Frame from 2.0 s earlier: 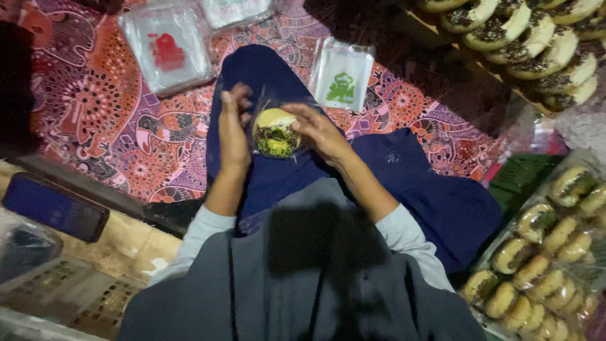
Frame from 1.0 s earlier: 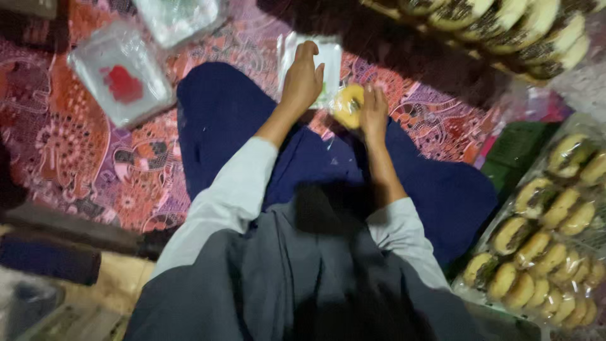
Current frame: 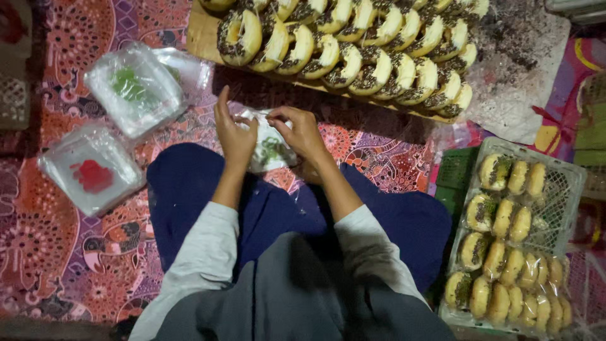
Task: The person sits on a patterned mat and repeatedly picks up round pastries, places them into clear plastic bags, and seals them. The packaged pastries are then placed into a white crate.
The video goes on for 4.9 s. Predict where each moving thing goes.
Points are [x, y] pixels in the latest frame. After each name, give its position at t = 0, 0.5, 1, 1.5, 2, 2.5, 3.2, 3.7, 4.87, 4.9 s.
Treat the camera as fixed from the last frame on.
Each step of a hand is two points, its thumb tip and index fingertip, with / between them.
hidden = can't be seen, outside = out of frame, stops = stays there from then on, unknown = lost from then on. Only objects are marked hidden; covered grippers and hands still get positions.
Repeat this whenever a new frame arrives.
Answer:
cream and chocolate sprinkle donut: [240, 38] [240, 38] [240, 38] [220, 121] [230, 100] [208, 183] [210, 222] [219, 220] [212, 203] [218, 204]
clear bag with green logo: [268, 140] [240, 120] [179, 90] [181, 100] [227, 96] [209, 184] [205, 220] [217, 217] [212, 203] [218, 204]
left hand: [254, 119]/[231, 92] [237, 140]/[221, 125] [156, 89]/[157, 77] [153, 102]/[161, 85] [239, 147]/[186, 137] [207, 201]/[205, 193] [199, 207]/[199, 200] [210, 207]/[209, 197] [189, 217]/[192, 229] [193, 216]/[195, 226]
right hand: [276, 119]/[275, 112] [239, 140]/[238, 107] [245, 71]/[262, 13] [217, 150]/[234, 98] [226, 133]/[244, 96] [209, 200]/[207, 165] [204, 201]/[184, 184] [222, 207]/[207, 189] [243, 193]/[254, 200] [246, 192]/[256, 198]

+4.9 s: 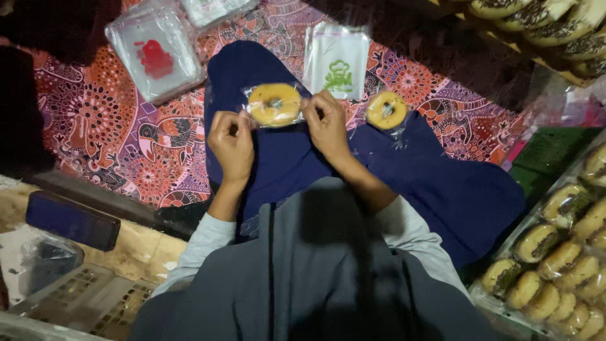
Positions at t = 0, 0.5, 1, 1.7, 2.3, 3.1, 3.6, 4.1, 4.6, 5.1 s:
cream and chocolate sprinkle donut: [275, 104] [401, 98] [408, 100] stops
cream and chocolate sprinkle donut: hidden hidden hidden hidden outside outside [265, 103] [266, 115] [278, 124] [275, 102]
clear bag with green logo: [275, 104] [399, 98] [408, 103] stops
clear bag with green logo: [338, 63] [338, 63] [352, 50] [346, 5] outside outside [270, 98] [269, 112] [279, 121] [276, 102]
left hand: [247, 109]/[247, 122] [348, 47]/[349, 23] [360, 41]/[351, 6] outside outside [359, 60]/[351, 35] [243, 91]/[244, 85] [249, 95]/[252, 91] [224, 81]/[248, 73] [245, 101]/[247, 115]
right hand: [305, 100]/[314, 111] [418, 91]/[423, 84] [366, 35]/[367, 29] [333, 46]/[335, 17] outside [342, 21]/outside [276, 97]/[278, 84] [271, 73]/[264, 49] [295, 98]/[280, 90] [302, 83]/[311, 99]

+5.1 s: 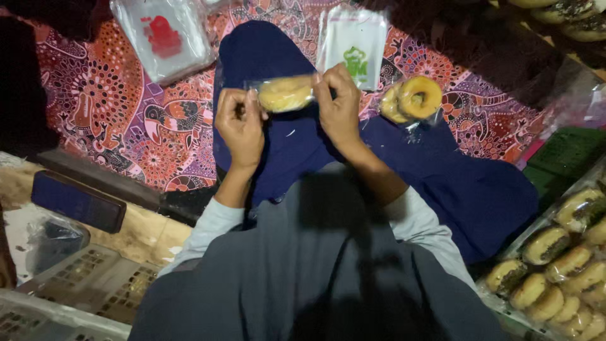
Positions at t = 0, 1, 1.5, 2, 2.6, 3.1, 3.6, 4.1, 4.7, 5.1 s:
cream and chocolate sprinkle donut: [286, 94] [423, 96] [446, 97] outside hidden hidden hidden hidden hidden hidden
cream and chocolate sprinkle donut: hidden hidden hidden hidden hidden hidden hidden outside [437, 15] outside
clear bag with green logo: [286, 93] [421, 96] [444, 97] outside hidden hidden hidden hidden hidden hidden
clear bag with green logo: [352, 49] [352, 49] [352, 49] [352, 49] [375, 35] [393, 23] [422, 18] outside outside outside
left hand: [254, 91]/[255, 105] [390, 85]/[401, 75] [432, 86]/[440, 78] [443, 17]/[440, 8] [374, 9]/outside [382, 29]/[387, 22] outside outside outside [427, 7]/outside
right hand: [315, 73]/[324, 91] [435, 100]/[445, 96] [459, 101]/[461, 87] outside outside [414, 19]/[443, 0] [419, 24]/outside outside [418, 42]/outside outside

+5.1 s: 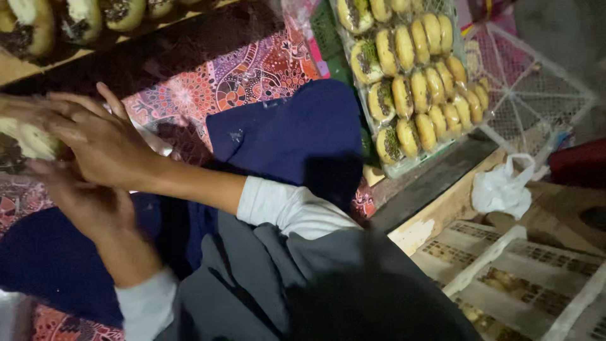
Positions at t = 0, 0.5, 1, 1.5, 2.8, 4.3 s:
cream and chocolate sprinkle donut: [26, 140] [42, 186] [129, 241] [122, 231] [84, 232] [223, 96]
clear bag with green logo: [26, 140] [41, 185] [128, 226] [124, 220] [87, 230] [224, 97]
clear bag with green logo: [125, 147] [125, 147] [125, 147] [125, 147] [125, 147] [150, 119]
left hand: [42, 178]/[6, 155] [101, 212]/[83, 205] [87, 249]/[86, 240] [80, 247]/[74, 238] [66, 280]/[84, 277] [138, 119]/[129, 111]
right hand: [53, 170]/[31, 118] [80, 208]/[35, 161] [107, 236]/[98, 233] [77, 175]/[50, 171] [93, 198]/[110, 199] [156, 78]/[158, 63]

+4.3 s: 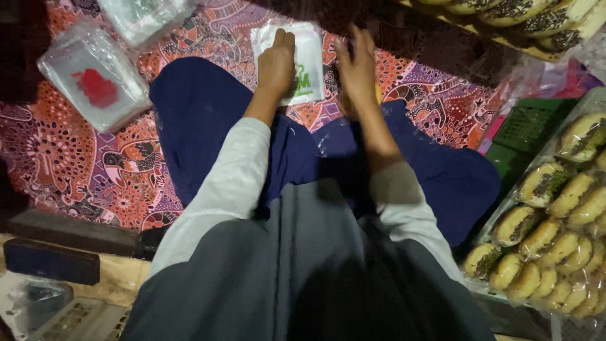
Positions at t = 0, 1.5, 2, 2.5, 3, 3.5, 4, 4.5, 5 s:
cream and chocolate sprinkle donut: hidden hidden [280, 20] [262, 37] [195, 162] [197, 156] [213, 153] [213, 145] [246, 115]
clear bag with green logo: [295, 64] [261, 0] [276, 16] [271, 43] [191, 153] [191, 151] [207, 147] [207, 146] [244, 118]
left hand: [287, 56]/[288, 44] outside outside [288, 108]/[279, 94] [161, 145]/[168, 136] [162, 148]/[163, 139] [136, 135]/[168, 118] [175, 154]/[180, 166] [234, 142]/[232, 146]

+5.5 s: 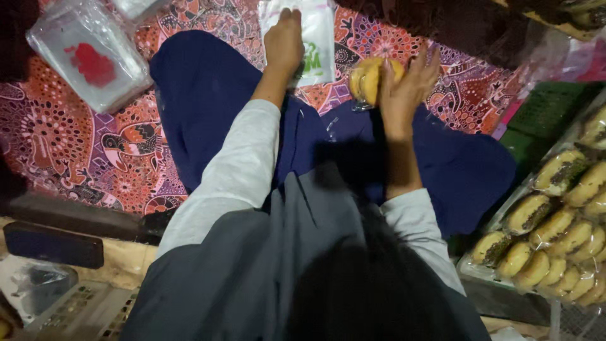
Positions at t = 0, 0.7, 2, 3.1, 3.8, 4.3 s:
cream and chocolate sprinkle donut: hidden hidden [352, 3] [255, 105] [241, 145] [233, 142]
clear bag with green logo: [305, 45] [323, 19] outside [258, 105] [244, 128] [238, 131]
left hand: [291, 32]/[294, 14] outside unknown
right hand: [383, 61]/[417, 43] [344, 33]/[361, 5] [333, 46]/outside [266, 112]/[265, 81] [251, 91]/[230, 66] [233, 119]/[218, 97]

